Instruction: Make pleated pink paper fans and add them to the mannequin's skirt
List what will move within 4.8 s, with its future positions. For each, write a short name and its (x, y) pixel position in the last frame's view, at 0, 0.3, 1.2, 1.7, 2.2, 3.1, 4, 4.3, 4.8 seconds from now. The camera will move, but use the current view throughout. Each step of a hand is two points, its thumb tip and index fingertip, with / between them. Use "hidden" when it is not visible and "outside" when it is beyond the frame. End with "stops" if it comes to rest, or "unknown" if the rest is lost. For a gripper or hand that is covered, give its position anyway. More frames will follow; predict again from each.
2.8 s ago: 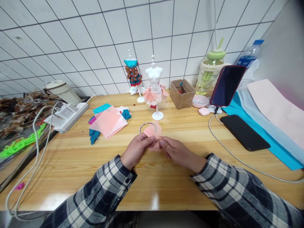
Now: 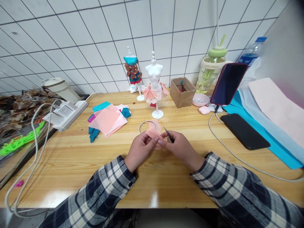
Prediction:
pink paper strip with notched edge: (154, 136) (154, 135) (148, 132) (147, 130) (156, 135) (149, 134) (150, 133) (150, 133) (147, 132)
black thread snips: (170, 136) (169, 136) (169, 135) (169, 137) (172, 133) (161, 145) (162, 147) (162, 147) (160, 138)
left hand: (161, 138)/(160, 138) (162, 138)/(161, 138) (156, 134)/(157, 133) (154, 133)/(156, 132) (161, 141)/(162, 133) (153, 132)/(153, 136) (155, 133)/(156, 138) (154, 133)/(154, 137) (153, 133)/(153, 135)
right hand: (158, 141)/(160, 140) (159, 140)/(160, 142) (161, 141)/(163, 143) (164, 142)/(160, 134) (164, 138)/(164, 140) (158, 143)/(156, 145) (158, 143)/(156, 144) (158, 144)/(155, 144) (162, 136)/(159, 144)

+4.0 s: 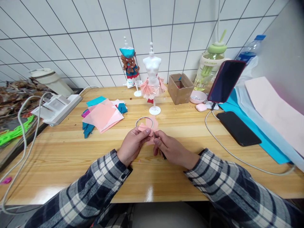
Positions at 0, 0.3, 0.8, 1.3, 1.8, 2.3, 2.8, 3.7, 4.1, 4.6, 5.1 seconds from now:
black thread snips: (159, 143) (158, 143) (156, 134) (156, 134) (156, 134) (156, 134) (156, 135) (157, 135) (156, 133) stops
right hand: (154, 139)/(152, 140) (154, 140)/(152, 140) (159, 133)/(155, 140) (158, 134)/(155, 142) (157, 135)/(154, 144) (156, 135)/(157, 146) (156, 136)/(161, 147) (156, 136)/(160, 146) (156, 134)/(154, 141) (154, 137)/(153, 142) (154, 137)/(153, 142)

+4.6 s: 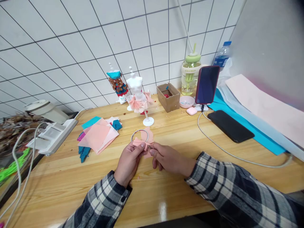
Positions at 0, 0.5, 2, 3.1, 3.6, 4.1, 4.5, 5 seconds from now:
pink paper strip with notched edge: (141, 143) (141, 144) (138, 143) (146, 149) (146, 148) (146, 148) (145, 148) (141, 145)
black thread snips: (150, 146) (150, 146) (154, 144) (156, 147) (156, 148) (156, 148) (157, 147) (162, 139)
left hand: (146, 144)/(147, 146) (146, 143)/(147, 147) (145, 144)/(145, 146) (150, 151)/(149, 154) (150, 151)/(150, 154) (150, 150)/(150, 153) (150, 149)/(149, 152) (148, 146)/(147, 148)
right hand: (150, 151)/(150, 156) (150, 151)/(150, 156) (155, 142)/(157, 153) (155, 145)/(162, 159) (155, 146)/(163, 159) (156, 145)/(162, 158) (156, 144)/(163, 157) (161, 139)/(162, 142)

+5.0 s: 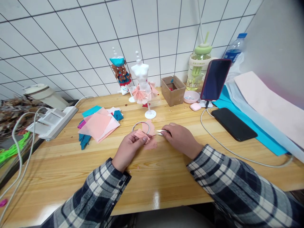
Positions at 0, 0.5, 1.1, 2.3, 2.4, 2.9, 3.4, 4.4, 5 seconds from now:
pink paper strip with notched edge: (142, 136) (142, 136) (135, 132) (125, 128) (125, 128) (121, 127) (124, 128) stops
black thread snips: (162, 132) (169, 131) stops
left hand: (149, 138)/(149, 139) (147, 137)/(146, 140) (141, 133)/(141, 134) (130, 127)/(131, 127) (131, 127)/(131, 128) (126, 125)/(126, 127) (130, 127)/(130, 129) (131, 127)/(131, 128) (131, 127)/(131, 131)
right hand: (163, 132)/(163, 135) (163, 150)/(154, 151) (164, 154)/(155, 152) (153, 173)/(145, 167) (158, 168)/(151, 165) (133, 187)/(125, 177) (165, 162)/(155, 160) (162, 154)/(160, 157) (171, 84)/(171, 86)

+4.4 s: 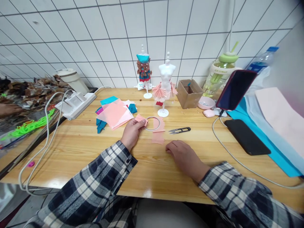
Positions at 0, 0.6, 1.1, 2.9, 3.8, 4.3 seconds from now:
pink paper strip with notched edge: (141, 119) (141, 119) (140, 119) (159, 133) (164, 132) (163, 133)
left hand: (147, 120)/(146, 121) (147, 119)/(146, 124) (146, 118)/(144, 123) (162, 135)/(161, 125) (160, 133)/(159, 129) (154, 125)/(159, 126)
right hand: (170, 150)/(168, 153) (191, 86)/(190, 88) (191, 87)/(192, 88) (167, 134)/(164, 134) (172, 130)/(173, 131) (173, 128)/(174, 130)

